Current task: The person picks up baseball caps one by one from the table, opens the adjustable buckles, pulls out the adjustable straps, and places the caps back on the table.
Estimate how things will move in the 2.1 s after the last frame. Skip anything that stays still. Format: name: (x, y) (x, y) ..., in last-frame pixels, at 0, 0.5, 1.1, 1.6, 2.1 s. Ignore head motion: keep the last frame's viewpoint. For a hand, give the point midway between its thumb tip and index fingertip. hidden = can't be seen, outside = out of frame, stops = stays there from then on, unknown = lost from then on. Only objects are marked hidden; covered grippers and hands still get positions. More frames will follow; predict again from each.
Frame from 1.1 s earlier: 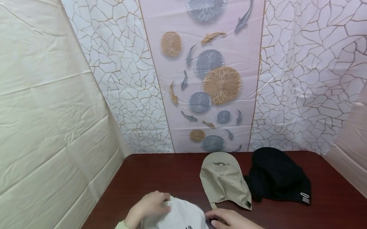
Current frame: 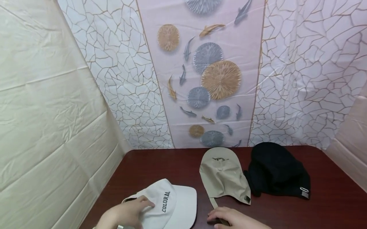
white baseball cap: (163, 205) (173, 204) (170, 187) (172, 175) (172, 175)
left hand: (151, 217) (166, 219) (178, 191) (183, 178) (184, 176)
right hand: (215, 221) (216, 223) (215, 225) (212, 225) (206, 222)

